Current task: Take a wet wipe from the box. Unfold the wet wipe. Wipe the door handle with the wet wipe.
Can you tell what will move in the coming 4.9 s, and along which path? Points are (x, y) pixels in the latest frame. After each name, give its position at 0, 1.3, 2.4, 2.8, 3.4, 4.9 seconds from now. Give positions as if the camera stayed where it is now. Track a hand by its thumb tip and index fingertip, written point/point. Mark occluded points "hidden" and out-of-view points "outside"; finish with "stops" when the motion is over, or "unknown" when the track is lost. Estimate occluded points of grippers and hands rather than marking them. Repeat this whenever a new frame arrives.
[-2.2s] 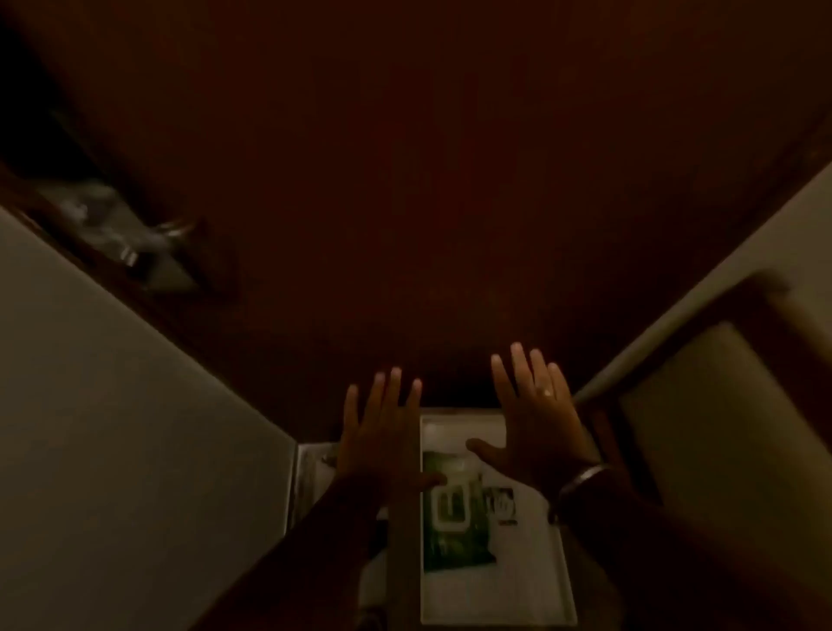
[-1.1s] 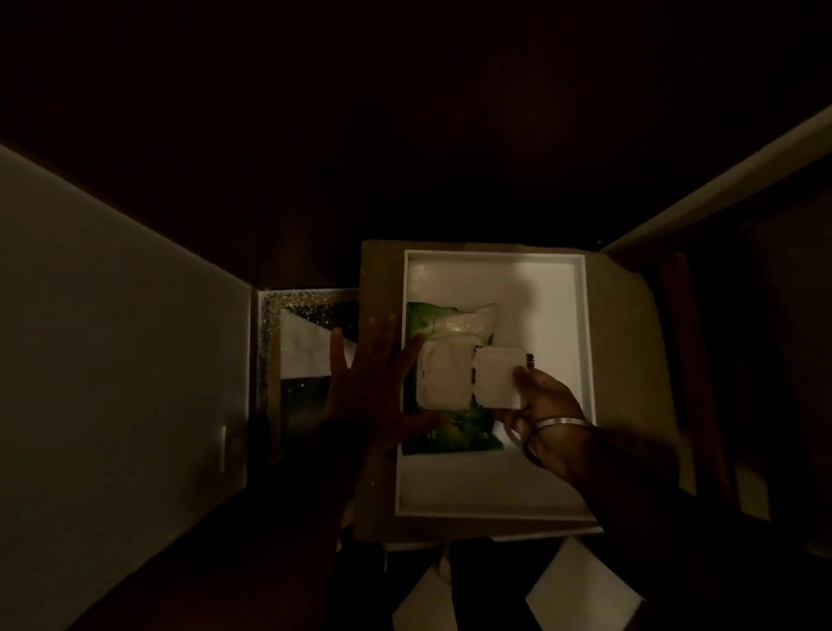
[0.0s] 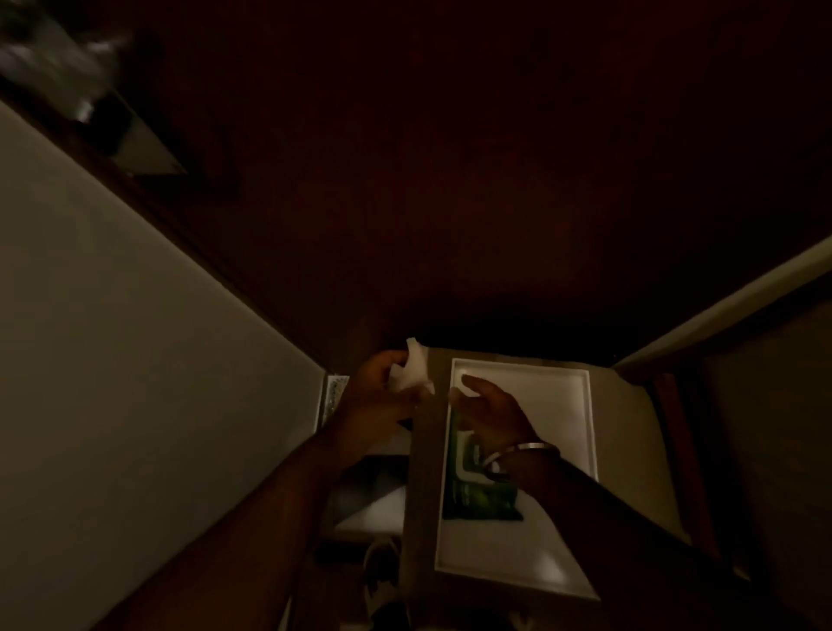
white wet wipe: (412, 370) outside outside (32, 64) (16, 43) (54, 27)
left hand: (427, 393)/(420, 362) outside outside unknown
right hand: (451, 393)/(455, 386) outside outside/(17, 61) (102, 118)/(67, 83) (42, 104)/(27, 69) (32, 103)/outside

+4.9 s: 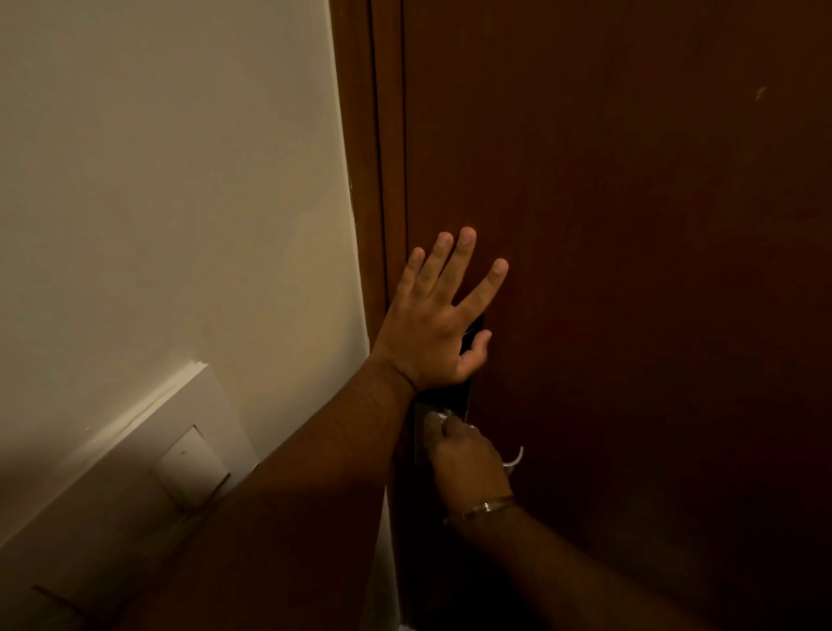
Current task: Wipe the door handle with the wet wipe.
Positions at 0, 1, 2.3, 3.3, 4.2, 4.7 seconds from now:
white wet wipe: (471, 432) (486, 471) (492, 461) (489, 462) (466, 435) (503, 448)
right hand: (443, 464)/(439, 431) (511, 480)/(501, 464) (521, 474)/(505, 437) (509, 476)/(491, 461) (447, 464)/(431, 437) (431, 446)/(426, 435)

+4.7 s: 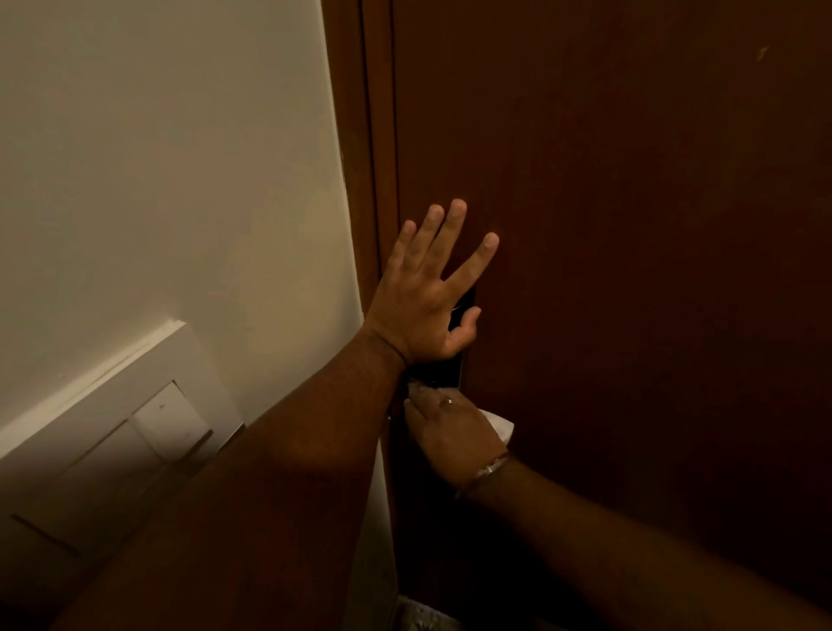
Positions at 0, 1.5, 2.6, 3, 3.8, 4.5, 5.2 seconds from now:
white wet wipe: (493, 425) (503, 436) (479, 453) (467, 420) (496, 434) (499, 438) (486, 425)
right hand: (421, 421)/(418, 411) (435, 421)/(430, 386) (487, 454)/(482, 444) (434, 446)/(425, 419) (460, 468)/(447, 428) (442, 431)/(443, 433) (460, 451)/(445, 412)

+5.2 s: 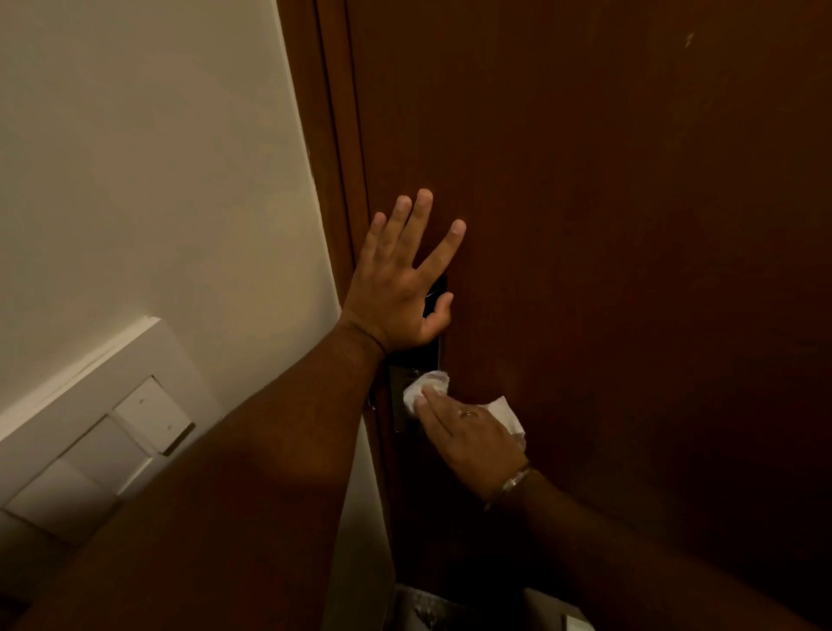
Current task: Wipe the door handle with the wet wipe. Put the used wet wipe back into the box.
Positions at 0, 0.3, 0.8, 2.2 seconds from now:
white wet wipe: (465, 406) (494, 433) (677, 564) outside
left hand: (446, 291)/(451, 221) (445, 291)/(450, 220) (577, 443)/(639, 379) outside
right hand: (442, 433)/(425, 396) (511, 446)/(492, 418) (687, 505)/(676, 513) outside

